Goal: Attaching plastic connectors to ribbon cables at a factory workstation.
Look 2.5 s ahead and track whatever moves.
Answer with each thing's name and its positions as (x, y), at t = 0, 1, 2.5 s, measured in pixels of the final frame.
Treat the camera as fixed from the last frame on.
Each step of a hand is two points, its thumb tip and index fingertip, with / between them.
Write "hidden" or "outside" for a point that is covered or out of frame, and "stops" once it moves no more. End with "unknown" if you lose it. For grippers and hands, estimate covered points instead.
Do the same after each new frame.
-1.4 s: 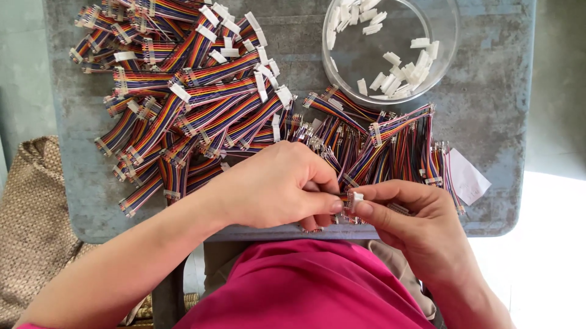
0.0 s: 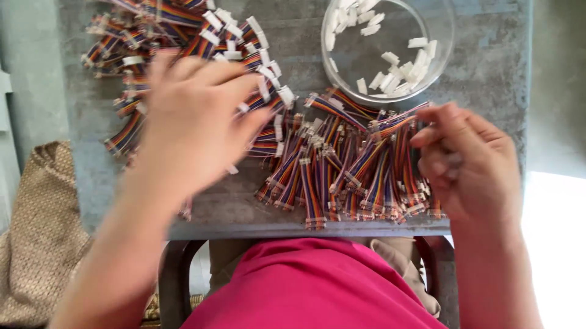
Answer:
multicolored ribbon cable: (399, 122) (432, 102) (326, 150)
left hand: (271, 113)/(261, 87) (399, 150)/(415, 145) (348, 145)/(353, 150)
right hand: (446, 107)/(420, 116) (397, 160)/(382, 185) (352, 118)/(332, 123)

